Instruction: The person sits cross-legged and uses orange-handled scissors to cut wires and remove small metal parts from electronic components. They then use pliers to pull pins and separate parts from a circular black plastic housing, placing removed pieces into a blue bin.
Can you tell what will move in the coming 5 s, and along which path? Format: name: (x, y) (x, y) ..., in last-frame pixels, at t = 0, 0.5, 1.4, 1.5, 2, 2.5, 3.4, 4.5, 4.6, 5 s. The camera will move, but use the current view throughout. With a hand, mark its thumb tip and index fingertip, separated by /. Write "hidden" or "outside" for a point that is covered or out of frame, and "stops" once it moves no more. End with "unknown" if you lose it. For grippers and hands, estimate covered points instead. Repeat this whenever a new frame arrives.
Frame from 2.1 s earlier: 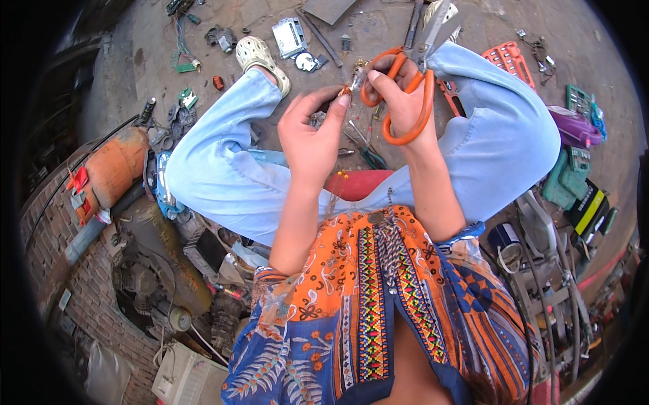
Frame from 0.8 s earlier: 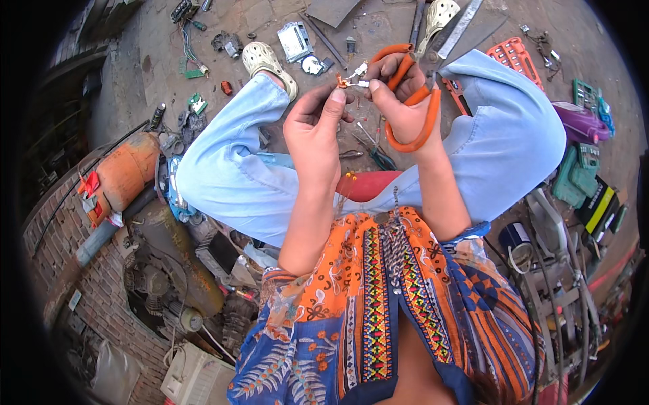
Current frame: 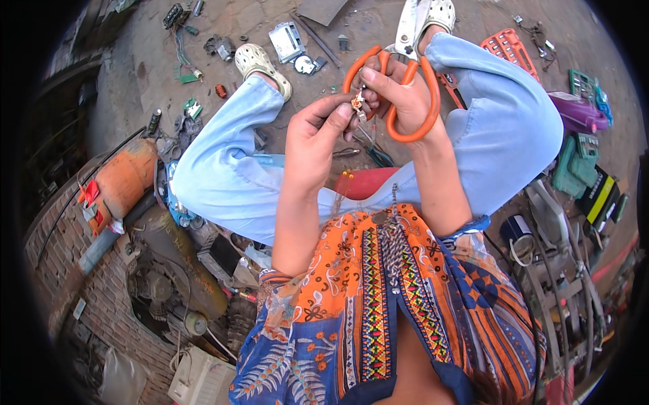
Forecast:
orange-handled scissors: (403, 69) (414, 66) (418, 71) (415, 69) (396, 74) (393, 82) (349, 113) (353, 117) (352, 114) (363, 90)
small copper coil with metal terminals: (359, 103) (353, 96) (353, 92) (357, 96) (335, 93) (334, 89) (314, 82) (345, 90) (343, 89) (330, 96)
left hand: (347, 107)/(358, 99) (347, 96)/(353, 91) (347, 103)/(345, 93) (347, 108)/(350, 101) (326, 98)/(332, 97) (328, 94)/(331, 91) (313, 86)/(311, 75) (344, 89)/(344, 87) (344, 89)/(343, 86) (327, 104)/(328, 90)
right hand: (368, 72)/(365, 85) (367, 69)/(374, 71) (372, 70)/(384, 70) (371, 73)/(382, 74) (349, 92)/(360, 82) (343, 97)/(359, 87) (327, 126)/(356, 95) (343, 106)/(351, 128) (344, 102)/(349, 127) (329, 103)/(351, 93)

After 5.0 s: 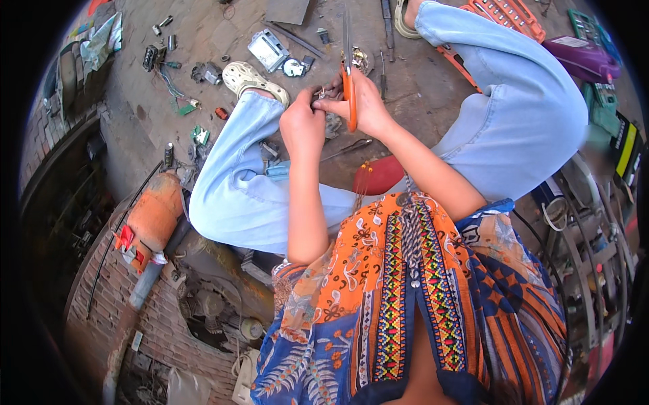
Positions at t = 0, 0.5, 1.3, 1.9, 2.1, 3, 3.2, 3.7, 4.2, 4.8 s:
orange-handled scissors: (349, 81) (363, 68) (326, 114) (329, 112) (329, 111) (347, 104) (349, 103) (358, 78) (335, 93) (277, 170)
small copper coil with metal terminals: (318, 96) (320, 97) (286, 99) (292, 94) (294, 92) hidden hidden (314, 84) (291, 138) (282, 191)
left hand: (318, 104)/(316, 89) (313, 106)/(315, 97) (291, 100)/(285, 95) (296, 95)/(292, 92) (298, 93)/(294, 90) (333, 83)/(330, 82) (333, 81)/(330, 80) (313, 91)/(309, 86) (288, 149)/(277, 145) (289, 196)/(279, 190)
right hand: (317, 105)/(339, 87) (328, 75)/(338, 77) (312, 127)/(335, 90) (319, 118)/(342, 99) (322, 115)/(343, 102) (342, 103)/(356, 115) (342, 104)/(357, 112) (327, 94)/(344, 95) (299, 142)/(316, 114) (282, 192)/(286, 173)

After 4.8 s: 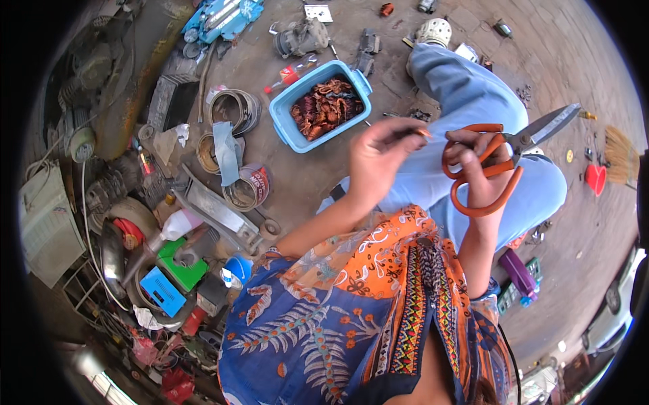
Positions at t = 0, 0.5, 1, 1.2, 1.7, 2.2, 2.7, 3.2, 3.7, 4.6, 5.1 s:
orange-handled scissors: (499, 157) (559, 181) (604, 205) (611, 209) (598, 235) (589, 275) (582, 294) (582, 312) (585, 308) (590, 287) (574, 261)
left hand: (418, 140)/(420, 127) (330, 123)/(323, 117) (352, 114)/(354, 110) (369, 105)/(372, 99) (348, 66)/(348, 64) outside (426, 112)/(423, 107) (490, 70)/(487, 62) (465, 36)/(463, 31) (425, 102)/(424, 101) (411, 95)/(404, 93)
right hand: (462, 151)/(478, 153) (554, 158)/(543, 152) (613, 189)/(609, 179) (617, 196)/(614, 185) (608, 222)/(603, 214) (598, 269)/(592, 262) (593, 292)/(588, 292) (588, 312)/(584, 300) (596, 304)/(588, 307) (604, 287)/(593, 286) (587, 255)/(582, 248)

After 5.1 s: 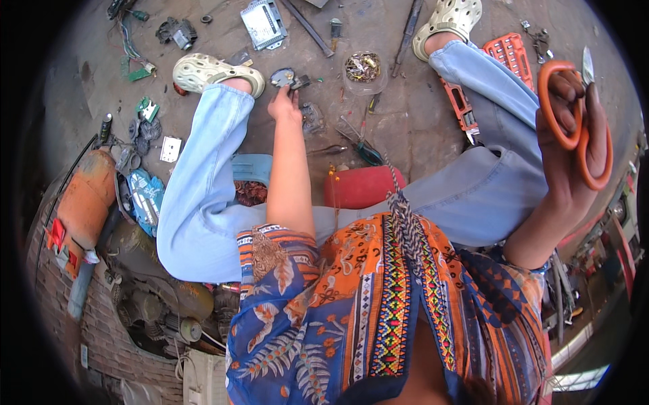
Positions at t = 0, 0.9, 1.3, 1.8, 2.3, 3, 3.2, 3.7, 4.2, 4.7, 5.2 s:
orange-handled scissors: (576, 116) (550, 104) (528, 46) outside outside (553, 70) (546, 81) (525, 93) (482, 73) (446, 138) (420, 106)
round black plastic housing: (287, 78) (305, 68) stops
short copper wire piece: hidden (342, 100) (309, 144) (222, 196) hidden hidden hidden hidden hidden hidden hidden
clear plastic bottle holding brass scraps: (362, 70) (362, 70) (362, 70) (362, 70) (362, 70) (362, 70) (366, 55) (367, 96) (371, 100) (377, 128) (363, 108)
left hand: (287, 84)/(283, 86) (331, 95)/(332, 95) (287, 153)/(287, 139) (219, 204)/(215, 201) (274, 163)/(253, 168) (337, 74)/(305, 61) (360, 66)/(354, 71) (350, 113)/(354, 114) (354, 118)/(360, 112) (358, 156)/(347, 134) (345, 125)/(331, 115)
right hand: (592, 91)/(575, 83) (569, 77)/(543, 74) (532, 12)/(510, 10) outside outside (553, 44)/(535, 38) (552, 52)/(533, 47) (523, 65)/(509, 63) (446, 68)/(452, 76) (419, 142)/(429, 139) (399, 112)/(411, 106)

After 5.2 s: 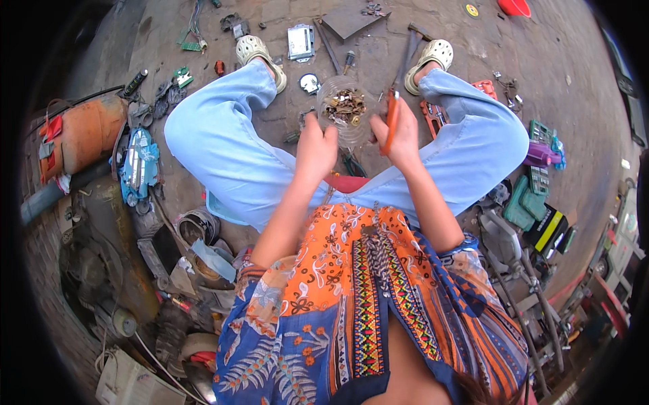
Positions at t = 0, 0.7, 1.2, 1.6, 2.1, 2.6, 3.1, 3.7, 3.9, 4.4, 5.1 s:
orange-handled scissors: (391, 113) (400, 100) (397, 96) (398, 96) (395, 86) (396, 79) (408, 82) (411, 110) (402, 108) (398, 99) (405, 102)
clear plastic bottle holding brass scraps: (346, 108) (350, 103) (347, 102) (347, 102) (343, 87) (328, 101) (191, 22) (195, 101) (191, 93) stops
reddish copper wire spool: (219, 68) (219, 68) (219, 68) (219, 68) (219, 68) (219, 68) (219, 68) (219, 68) (219, 68) (228, 73) (287, 16)
left hand: (330, 126)/(320, 122) (337, 119)/(327, 117) (337, 117)/(330, 116) (338, 118)/(329, 113) (331, 103)/(321, 95) (322, 119)/(325, 122) (182, 45)/(185, 50) (195, 114)/(200, 112) (227, 95)/(221, 98) (248, 85)/(240, 77) (286, 29)/(288, 22)
right hand: (374, 117)/(384, 114) (380, 109)/(391, 106) (379, 106)/(390, 105) (379, 106)/(389, 103) (375, 90)/(387, 90) (370, 77)/(381, 88) (383, 72)/(389, 79) (398, 107)/(402, 112) (389, 108)/(394, 115) stops

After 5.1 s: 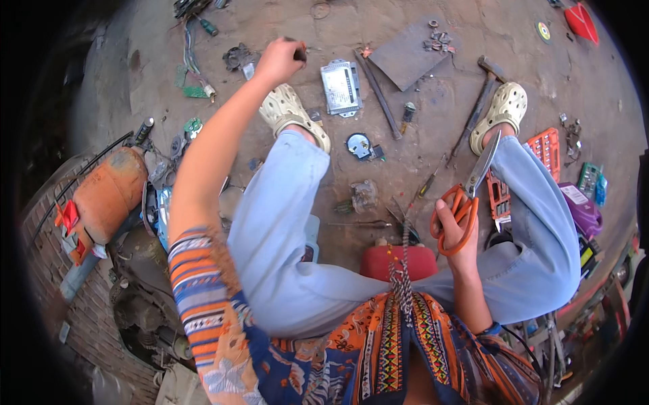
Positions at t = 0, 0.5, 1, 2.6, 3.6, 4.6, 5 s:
orange-handled scissors: (461, 209) (471, 204) (441, 191) (389, 169) stops
round black plastic housing: (361, 147) (361, 147) (365, 144) (345, 223) (328, 375) (358, 379) (366, 386)
reddish copper wire spool: (299, 54) (321, 33) (303, 41) stops
green-handled long-nose pliers: (408, 231) (408, 231) (408, 231) (389, 166) (402, 305) (402, 279) (404, 272)
left hand: (301, 64)/(300, 54) (327, 51)/(324, 30) (352, 135)/(335, 137) (308, 177)/(306, 162) (324, 256)/(311, 234) (328, 250)/(323, 234) (336, 251)/(328, 231)
right hand: (442, 203)/(446, 212) (449, 204)/(453, 215) (421, 192)/(430, 197) (391, 173)/(396, 169) (434, 313)/(429, 306) (409, 290)/(392, 277) (414, 279)/(412, 283)

